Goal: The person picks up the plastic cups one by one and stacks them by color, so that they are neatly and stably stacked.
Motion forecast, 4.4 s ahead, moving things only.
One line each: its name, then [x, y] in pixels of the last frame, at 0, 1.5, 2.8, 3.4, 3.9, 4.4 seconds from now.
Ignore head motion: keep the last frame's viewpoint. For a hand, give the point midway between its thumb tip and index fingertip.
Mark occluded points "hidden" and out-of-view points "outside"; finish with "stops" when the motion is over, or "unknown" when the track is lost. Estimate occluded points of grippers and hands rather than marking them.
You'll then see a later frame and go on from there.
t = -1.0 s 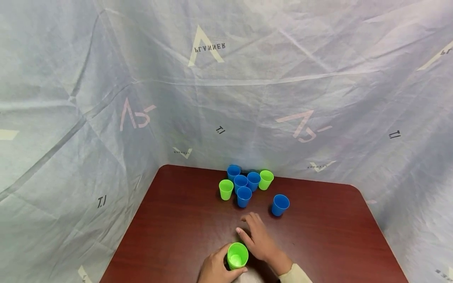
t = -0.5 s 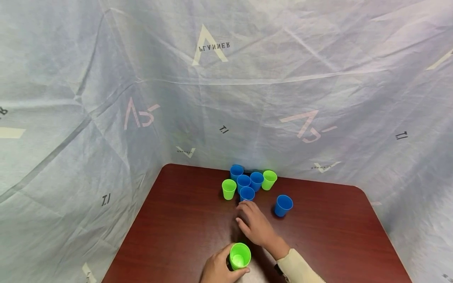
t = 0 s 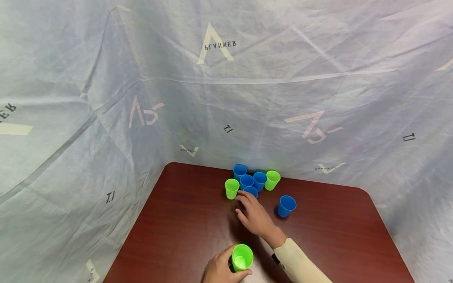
green plastic cup: [231, 189] [230, 187] [230, 195] [230, 192] [233, 192] [236, 206]
right hand: [236, 205] [227, 187] [229, 195] [227, 193] [229, 192] [232, 200]

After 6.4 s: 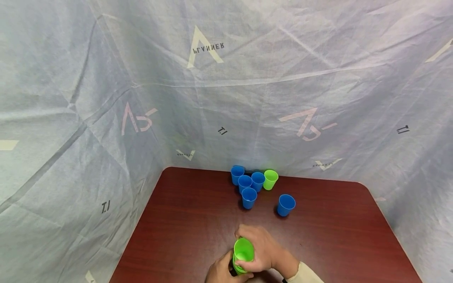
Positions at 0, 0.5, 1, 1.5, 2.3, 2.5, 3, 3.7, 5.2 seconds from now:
right hand: [236, 254] [234, 262] [235, 265] [242, 257] [252, 229] [253, 222] [254, 210] [257, 200] [270, 183]

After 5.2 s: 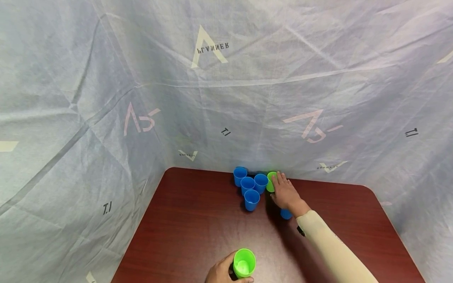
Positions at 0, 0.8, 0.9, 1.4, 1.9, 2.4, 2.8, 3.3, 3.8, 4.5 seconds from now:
green plastic cup: [271, 182] [271, 182] [271, 181] [271, 182] [274, 184] [275, 186] [275, 187] [275, 190] [274, 192] [269, 201]

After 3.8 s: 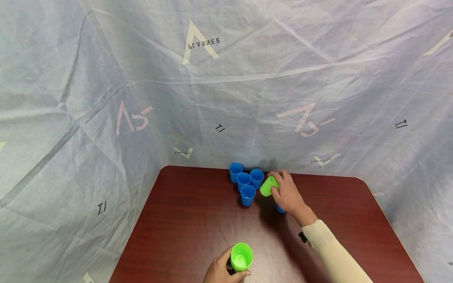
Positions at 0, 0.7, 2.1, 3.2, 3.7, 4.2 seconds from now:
green plastic cup: [241, 255] [241, 255] [242, 255] [241, 256] [241, 261] [240, 265]
green plastic cup: [268, 186] [263, 195] [252, 210] [248, 227] [245, 238] [244, 242]
right hand: [272, 180] [267, 188] [253, 197] [247, 212] [243, 222] [238, 233]

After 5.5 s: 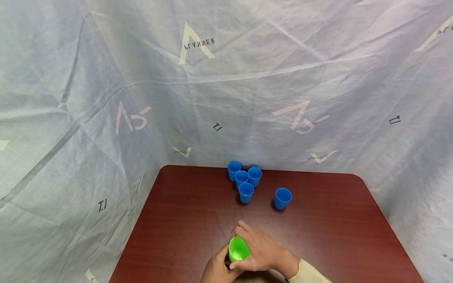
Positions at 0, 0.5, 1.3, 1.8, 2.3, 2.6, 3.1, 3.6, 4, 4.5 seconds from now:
stack of green plastic cups: [238, 257] [231, 253] [213, 248] [210, 247] stops
green plastic cup: [239, 249] [231, 244] [213, 240] [209, 239] [208, 236] stops
blue plastic cup: [282, 199] [282, 199] [282, 199] [281, 199] [278, 204] [272, 208] [267, 214] [265, 218] [264, 225] [262, 233]
left hand: [242, 252] [236, 249] [215, 247] [212, 247] [208, 246] [208, 246] [214, 260] [227, 262] [237, 263] [247, 258]
right hand: [232, 255] [237, 242] [259, 212] [274, 197] [275, 199] [270, 202] [266, 203] [264, 207] [261, 215] [255, 228]

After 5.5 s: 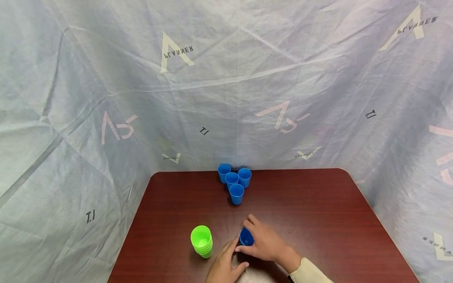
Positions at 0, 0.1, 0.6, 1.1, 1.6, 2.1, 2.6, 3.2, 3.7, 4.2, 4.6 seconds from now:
blue plastic cup: [246, 237] [246, 238] [245, 244] [245, 248] stops
right hand: [238, 239] [238, 240] [236, 247] [237, 245] [239, 236] [239, 219] [239, 207] [233, 195] [232, 192] [235, 190] [238, 195]

